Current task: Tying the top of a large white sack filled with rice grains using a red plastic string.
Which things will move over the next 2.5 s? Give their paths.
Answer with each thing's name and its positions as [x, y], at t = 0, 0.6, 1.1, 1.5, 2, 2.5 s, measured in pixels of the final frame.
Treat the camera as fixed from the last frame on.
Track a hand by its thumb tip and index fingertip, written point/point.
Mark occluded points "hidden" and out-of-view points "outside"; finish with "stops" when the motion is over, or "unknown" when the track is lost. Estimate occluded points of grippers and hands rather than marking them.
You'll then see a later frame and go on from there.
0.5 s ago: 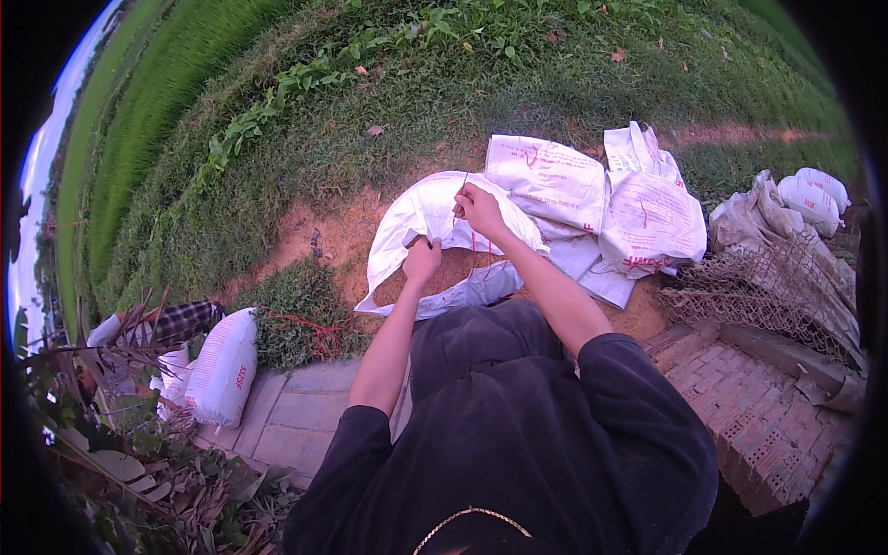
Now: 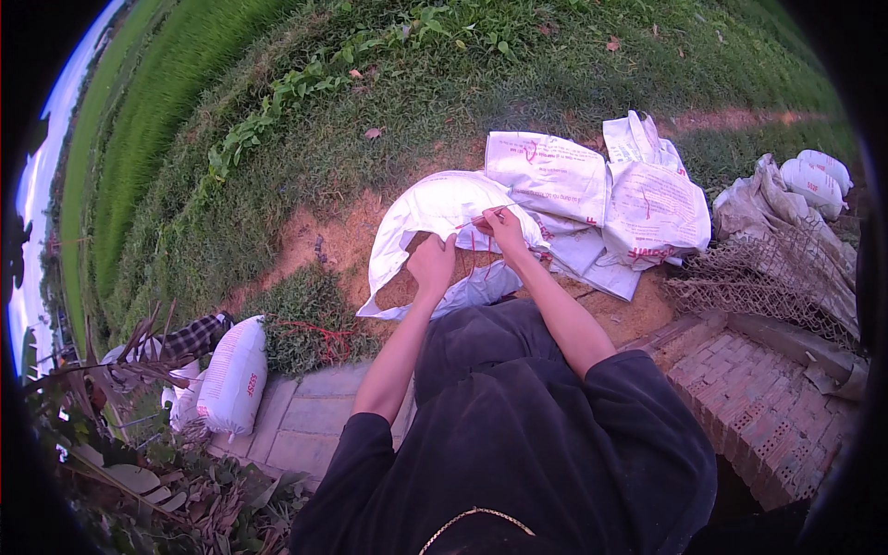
left hand: [453, 240]/[439, 248] [458, 227]/[454, 225] [461, 221]/[457, 215] [467, 225]/[469, 216] [446, 202]/[446, 192] [458, 209]/[456, 204]

